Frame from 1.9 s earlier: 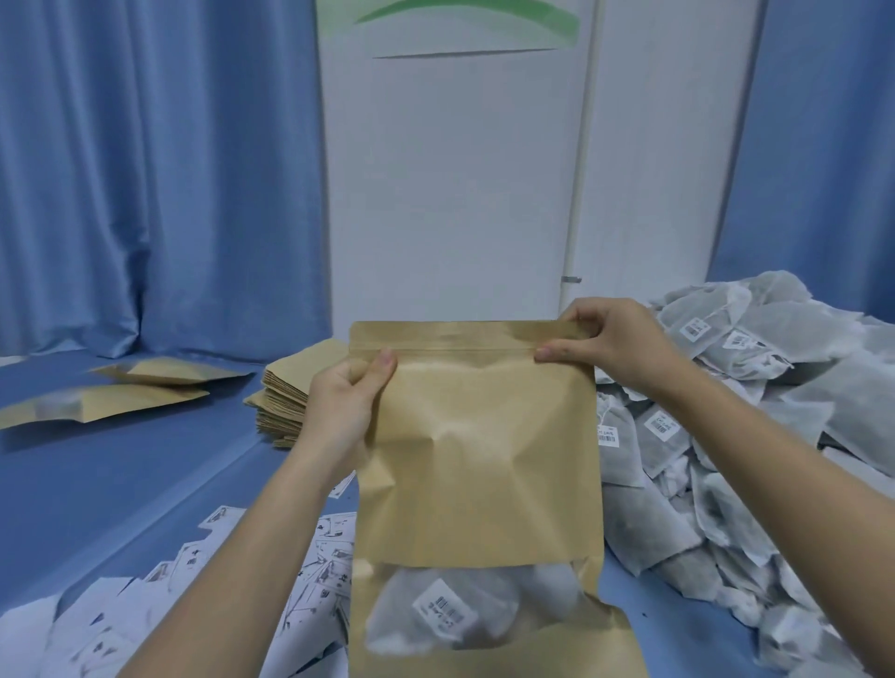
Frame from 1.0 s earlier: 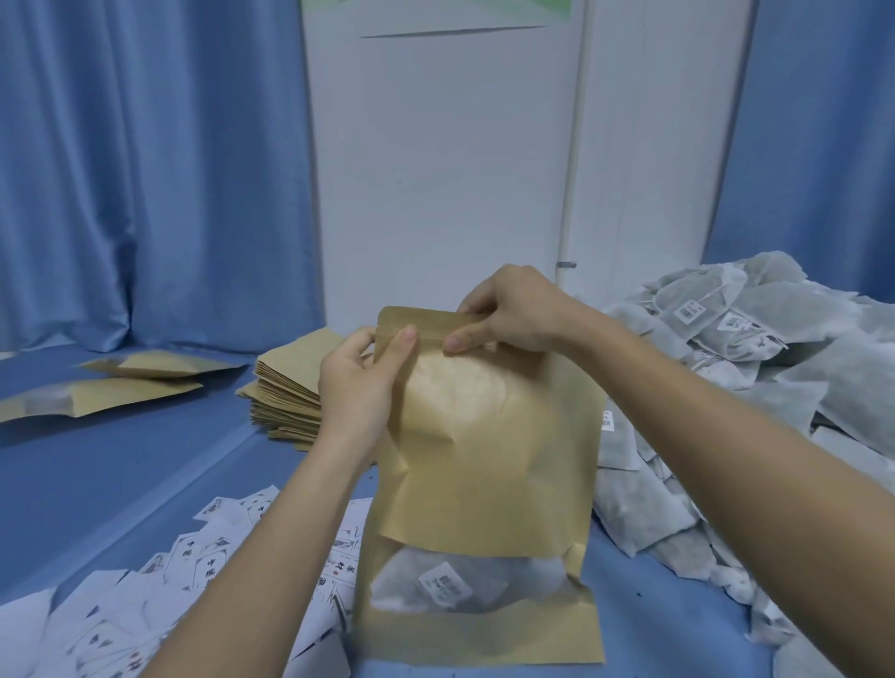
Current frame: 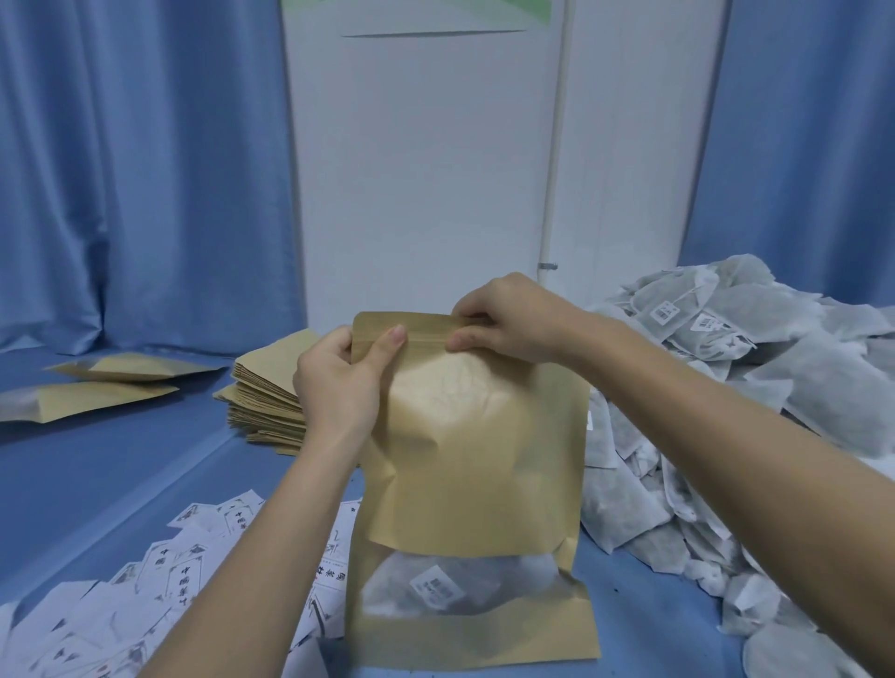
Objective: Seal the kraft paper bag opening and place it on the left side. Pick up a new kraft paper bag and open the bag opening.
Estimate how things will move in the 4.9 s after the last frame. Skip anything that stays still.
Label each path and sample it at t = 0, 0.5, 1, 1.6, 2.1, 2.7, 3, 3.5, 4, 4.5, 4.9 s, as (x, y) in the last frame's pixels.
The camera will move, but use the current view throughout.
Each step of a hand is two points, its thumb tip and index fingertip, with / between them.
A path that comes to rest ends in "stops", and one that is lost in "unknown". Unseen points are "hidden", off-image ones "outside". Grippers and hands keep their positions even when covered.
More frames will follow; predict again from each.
kraft paper window bag: (473, 489) (452, 488) (443, 500) (430, 451) (193, 268) (69, 424) stops
kraft paper window bag: (277, 359) (277, 359) (277, 359) (277, 359) (277, 359) (310, 369) (314, 378) (217, 340) (372, 499) (380, 562) (379, 598)
left hand: (399, 321)/(370, 355) (373, 321)/(347, 358) (357, 339)/(354, 362) (365, 415)/(384, 433) (196, 395)/(262, 401) (271, 412)/(275, 425) (298, 418)/(304, 428) (257, 394)/(261, 369) (332, 537)/(377, 459) (500, 517)/(466, 496) (465, 515)/(476, 552)
right hand: (442, 339)/(475, 337) (487, 340)/(517, 343) (509, 389)/(507, 368) (493, 435)/(476, 446) (245, 278)/(219, 320) (302, 410)/(339, 386) (331, 440)/(341, 429) (283, 409)/(269, 389) (482, 458)/(467, 460) (476, 508)/(476, 511) (477, 503)/(468, 512)

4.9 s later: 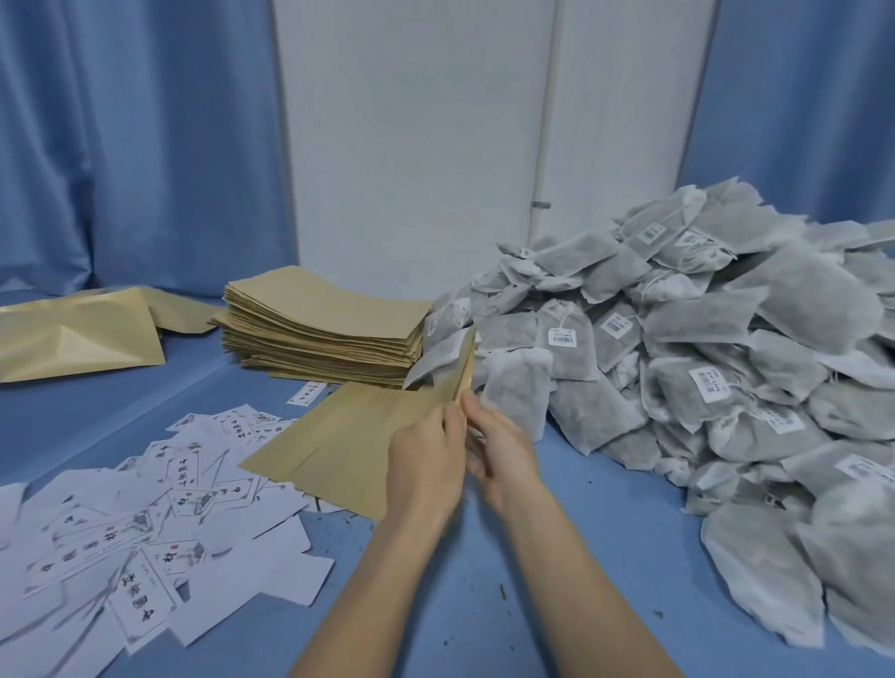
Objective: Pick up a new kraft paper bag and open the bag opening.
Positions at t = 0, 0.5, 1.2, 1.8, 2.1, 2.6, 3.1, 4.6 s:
kraft paper window bag: (364, 440) (378, 441) (378, 443) (377, 445) (374, 434) (425, 405) (420, 400) (384, 412)
left hand: (448, 400)/(459, 435) (469, 451)/(460, 464) (451, 437)/(453, 464) (446, 437)/(441, 458) (465, 438)/(456, 448) (499, 446)/(503, 443) (500, 419)/(513, 324) (450, 440)/(466, 362)
right hand: (460, 393)/(452, 400) (488, 418)/(496, 445) (484, 433)/(492, 452) (503, 441)/(502, 466) (482, 417)/(482, 413) unknown

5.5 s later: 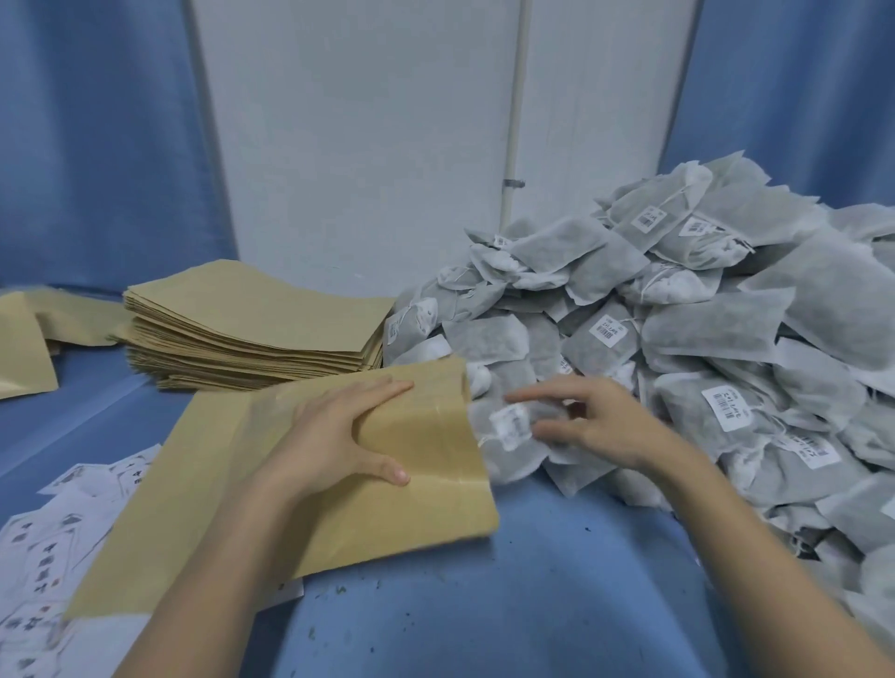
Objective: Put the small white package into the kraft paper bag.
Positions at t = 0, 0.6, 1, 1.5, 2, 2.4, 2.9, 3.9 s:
kraft paper window bag: (301, 482) (309, 480) (299, 479) (337, 478) (304, 483) (300, 482) (304, 478) (295, 483)
small white sachet: (576, 461) (556, 447) (572, 394) hidden hidden hidden hidden hidden
small white sachet: hidden (510, 386) (510, 386) (510, 386) (509, 389) (547, 421) (496, 419) hidden
small white sachet: (487, 337) (487, 337) (487, 337) (487, 337) (487, 337) (487, 337) (508, 359) (545, 399)
left hand: (412, 480)/(418, 375) (415, 469)/(423, 381) (407, 464)/(408, 376) (432, 486)/(451, 395) (413, 469)/(418, 384) (410, 469)/(415, 380) (405, 479)/(423, 392) (399, 475)/(412, 391)
right hand: (527, 431)/(502, 397) (495, 410)/(514, 358) (588, 432)/(599, 380) (463, 418)/(451, 393) (514, 387)/(531, 377) (573, 388)/(572, 379) (509, 380)/(524, 373) (557, 391)/(582, 376)

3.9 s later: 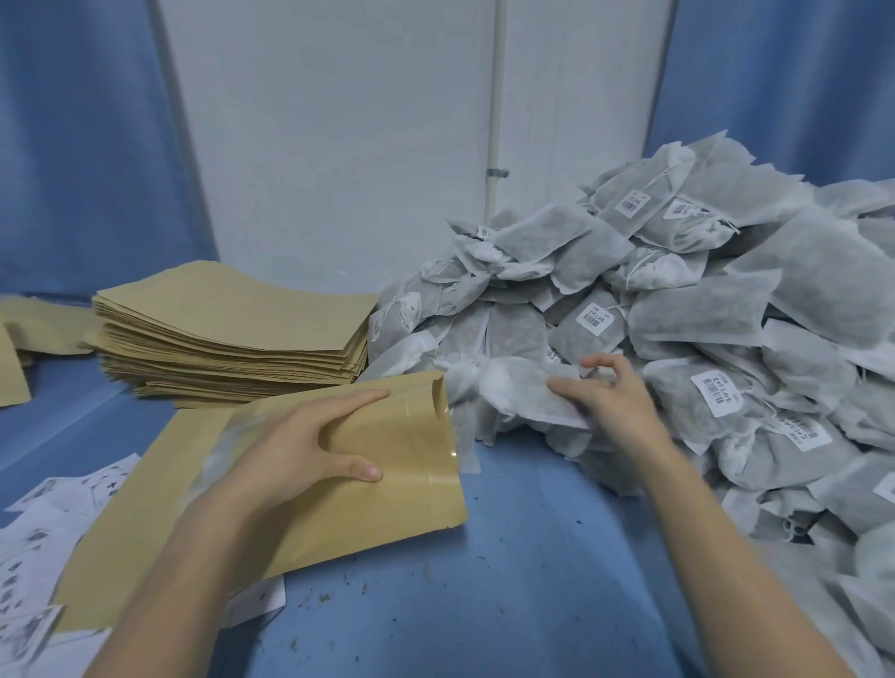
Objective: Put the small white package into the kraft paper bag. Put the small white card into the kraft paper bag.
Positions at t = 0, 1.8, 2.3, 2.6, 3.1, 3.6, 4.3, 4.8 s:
kraft paper window bag: (273, 489) (171, 378) outside outside outside outside outside (59, 383)
left hand: (383, 476)/(394, 388) (257, 389)/(302, 270) (40, 526)/(111, 401) (73, 545)/(148, 422) (126, 441)/(152, 398) (130, 417)/(149, 389) (77, 382)/(126, 373) (35, 390)/(59, 272)

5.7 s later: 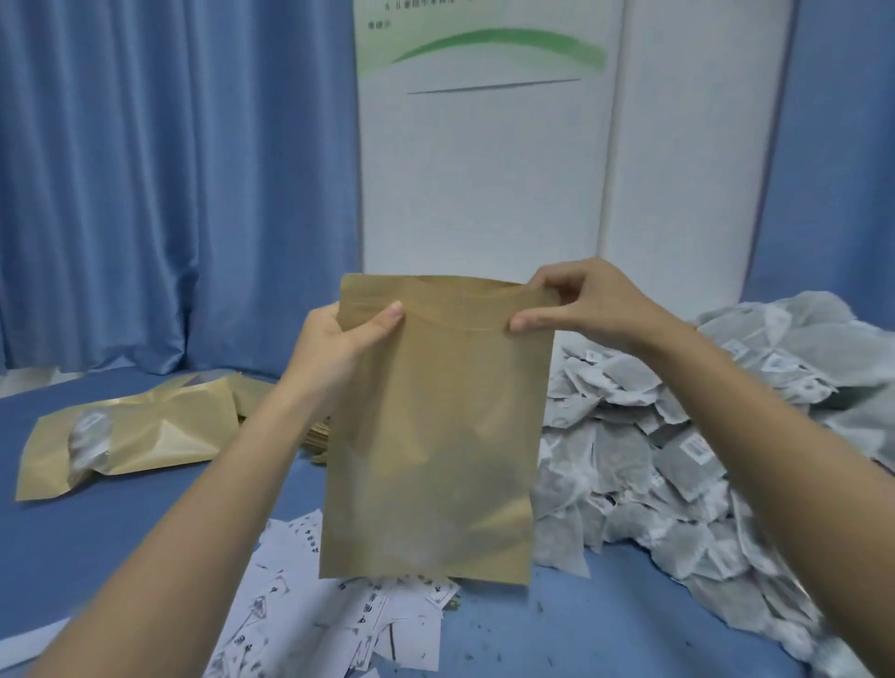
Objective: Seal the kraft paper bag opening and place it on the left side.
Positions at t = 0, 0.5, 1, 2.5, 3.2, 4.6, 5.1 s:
kraft paper window bag: (436, 426) (511, 493) (541, 524) (555, 528) (533, 525) (184, 321) (11, 417)
left hand: (396, 303)/(403, 307) (443, 317)/(449, 337) (513, 361)/(522, 386) (496, 356)/(477, 383) (468, 356)/(464, 385) (243, 398)/(278, 390) (330, 412)/(338, 416)
right hand: (506, 330)/(513, 315) (578, 338)/(596, 333) (526, 385)/(539, 378) (566, 384)/(614, 374) (628, 387)/(676, 394) (266, 327)/(255, 356) (338, 401)/(341, 396)

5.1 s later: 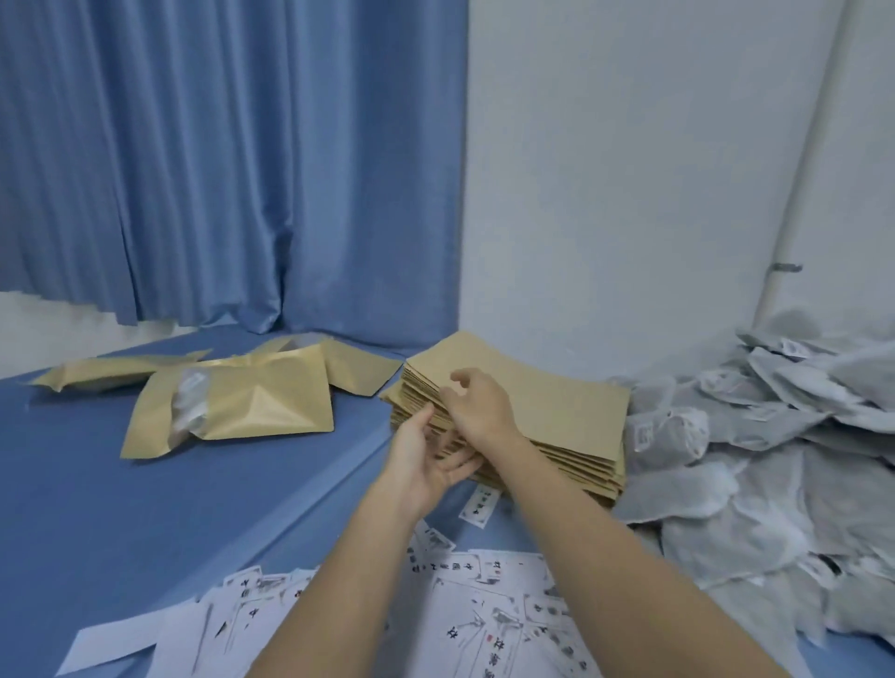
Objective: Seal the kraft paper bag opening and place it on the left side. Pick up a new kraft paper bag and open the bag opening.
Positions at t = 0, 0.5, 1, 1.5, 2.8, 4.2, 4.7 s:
kraft paper window bag: (520, 394) (517, 398) (460, 347) outside outside (787, 668) (867, 642)
left hand: (438, 403)/(444, 405) (513, 419)/(513, 435) (462, 393)/(466, 394) (503, 676)/(532, 541) (736, 584)/(744, 661) outside outside
right hand: (444, 386)/(446, 379) (508, 449)/(502, 408) (520, 470)/(516, 397) (707, 578)/(696, 579) (762, 635)/outside (843, 629)/(820, 609) unknown

